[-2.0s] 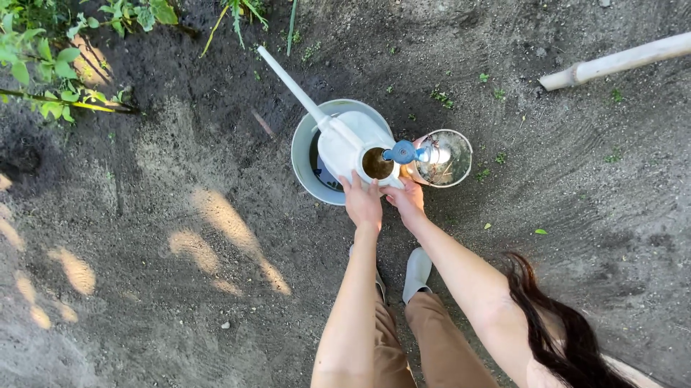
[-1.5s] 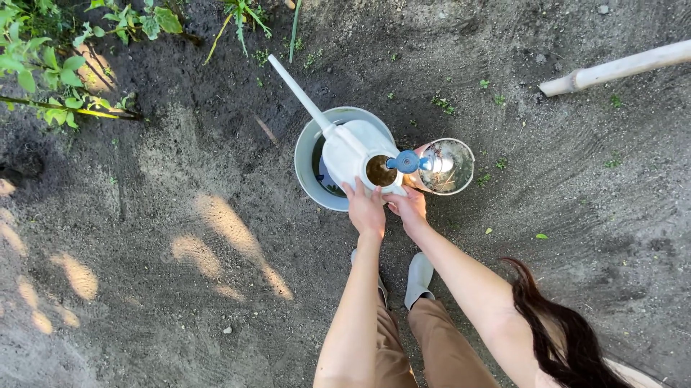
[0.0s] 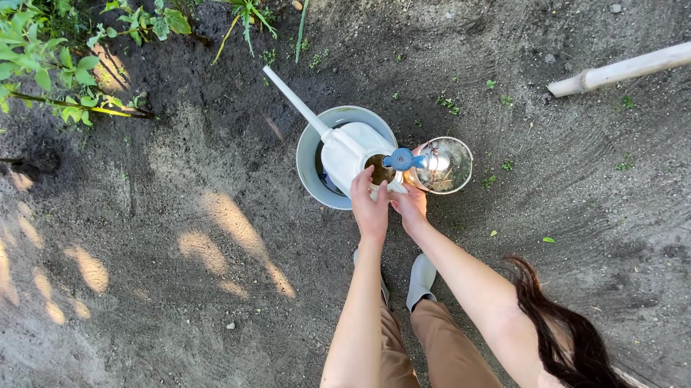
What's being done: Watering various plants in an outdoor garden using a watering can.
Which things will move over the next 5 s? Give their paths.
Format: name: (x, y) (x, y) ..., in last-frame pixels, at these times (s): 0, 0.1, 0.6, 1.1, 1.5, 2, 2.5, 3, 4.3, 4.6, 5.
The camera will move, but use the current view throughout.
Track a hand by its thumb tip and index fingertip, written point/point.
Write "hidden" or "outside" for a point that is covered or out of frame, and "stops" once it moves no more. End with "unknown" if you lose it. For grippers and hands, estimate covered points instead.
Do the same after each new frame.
white plastic watering can: (360, 157) (360, 158) (361, 155) (360, 154) (358, 158) (358, 158) (357, 159) (354, 157) (367, 182) (360, 182) (310, 156)
left hand: (385, 183)/(372, 166) (384, 185)/(373, 167) (382, 188)/(363, 167) (386, 176)/(371, 159) (415, 173)/(391, 156) (416, 167)/(390, 156) (413, 168)/(391, 155) (406, 174)/(398, 146) (366, 198)/(347, 176) (359, 203)/(341, 181) (288, 165)/(280, 132)
right hand: (387, 193)/(388, 185) (387, 193)/(388, 185) (386, 192)/(388, 183) (387, 190)/(387, 181) (387, 186)/(389, 178) (387, 185)/(388, 178) (393, 186)/(390, 184) (387, 193)/(387, 185) (386, 215)/(384, 206) (382, 222)/(383, 210) (325, 205)/(333, 194)

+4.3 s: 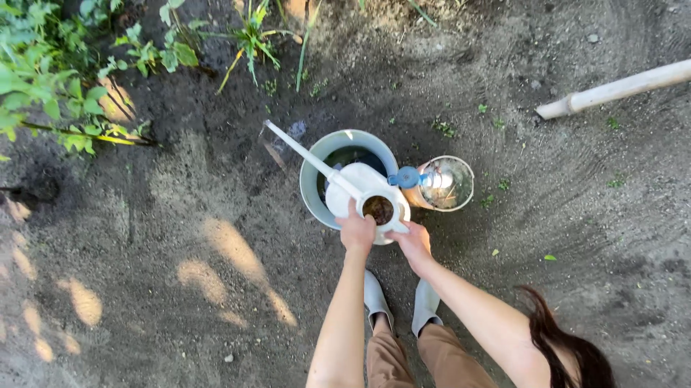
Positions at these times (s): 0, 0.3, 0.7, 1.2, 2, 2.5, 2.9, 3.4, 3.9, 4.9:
white plastic watering can: (367, 202) (361, 202) (316, 175) (315, 77) outside outside (340, 6) (205, 120) (39, 311) outside
left hand: (367, 217)/(347, 197) (360, 222)/(342, 201) (295, 184)/(286, 153) (294, 54)/(296, 37) outside outside (273, 31)/(277, 20) (156, 129)/(152, 111) outside outside
right hand: (387, 233)/(384, 225) (384, 240)/(384, 229) (332, 221)/(338, 211) (319, 104)/(333, 100) outside outside outside (238, 95)/(256, 113) (91, 264)/(118, 276) outside

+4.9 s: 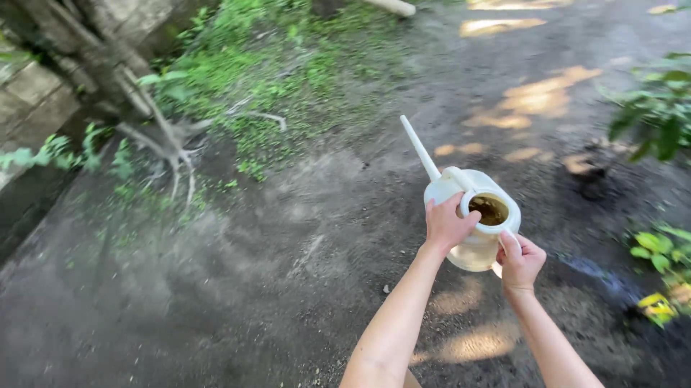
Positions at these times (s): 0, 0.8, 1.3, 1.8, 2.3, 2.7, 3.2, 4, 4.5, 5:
white plastic watering can: (473, 218) (339, 148) (282, 119) (239, 93) (206, 74) (187, 68) (186, 71) (192, 54) (187, 54) (180, 60)
left hand: (477, 213)/(472, 200) (338, 139)/(331, 133) (279, 109)/(274, 108) (236, 87)/(234, 87) (200, 71)/(200, 73) (175, 70)/(182, 74) (179, 79)/(184, 90) (187, 66)/(187, 71) (186, 70)/(186, 74) (179, 79)/(181, 81)
right hand: (506, 232)/(501, 247) (365, 149)/(364, 158) (303, 116)/(308, 125) (254, 92)/(259, 98) (210, 67)/(214, 72) (180, 54)/(184, 59) (178, 55)/(183, 61) (186, 39)/(192, 45) (181, 40)/(188, 45) (174, 45)/(181, 50)

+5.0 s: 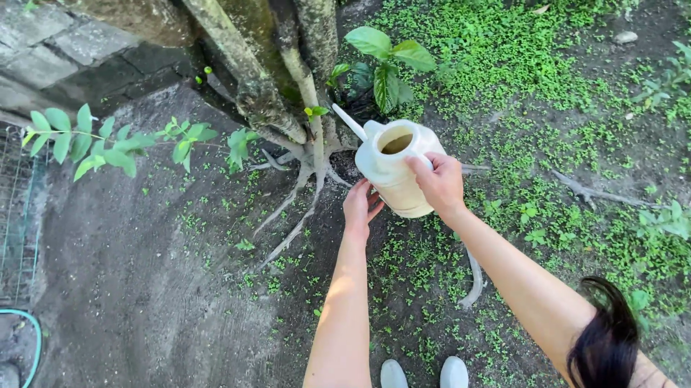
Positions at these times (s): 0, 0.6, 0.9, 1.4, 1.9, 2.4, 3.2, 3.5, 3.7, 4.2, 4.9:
white plastic watering can: (399, 166) (347, 209) (316, 198) (349, 198) (397, 196) (384, 206) (401, 133) (411, 135) (420, 136) (468, 120) (411, 130)
left hand: (366, 183)/(370, 177) (317, 224)/(324, 227) (287, 221)/(292, 216) (320, 212)/(323, 205) (361, 211)/(367, 203) (350, 211)/(351, 210) (367, 157)/(371, 149) (375, 161)/(377, 155) (384, 160)/(384, 152) (426, 146)/(427, 135) (372, 156)/(376, 152)
right hand: (409, 159)/(414, 175) (349, 200)/(360, 212) (317, 195)/(328, 208) (351, 187)/(356, 202) (393, 193)/(402, 199) (392, 197)/(394, 201) (414, 121)/(419, 126) (422, 128)/(423, 133) (433, 124)/(436, 131) (473, 108)/(477, 117) (403, 123)/(413, 123)

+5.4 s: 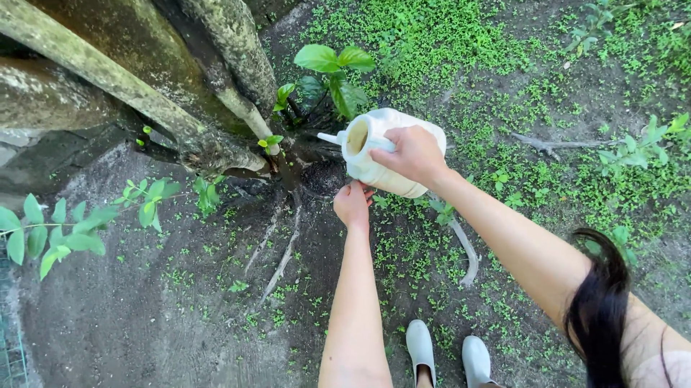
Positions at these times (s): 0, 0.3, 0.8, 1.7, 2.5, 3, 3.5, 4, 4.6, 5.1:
white plastic watering can: (391, 151) (370, 169) (386, 152) (369, 146) (370, 147) (392, 133) (379, 134) (392, 139) (368, 148) (325, 202)
left hand: (355, 179)/(365, 185) (335, 197)/(351, 203) (347, 173)/(352, 183) (329, 170)/(332, 174) (340, 178)/(342, 182) (354, 153)/(355, 153) (346, 161)/(347, 164) (358, 162)/(358, 165) (344, 182)/(352, 183) (323, 236)/(328, 235)
right hand: (372, 154)/(393, 155) (356, 175)/(368, 169) (377, 160)/(390, 157) (358, 151)/(373, 151) (355, 153)/(369, 148) (374, 126)/(392, 131) (363, 132)/(380, 135) (372, 133)/(392, 139) (338, 162)/(359, 156) (292, 236)/(310, 220)

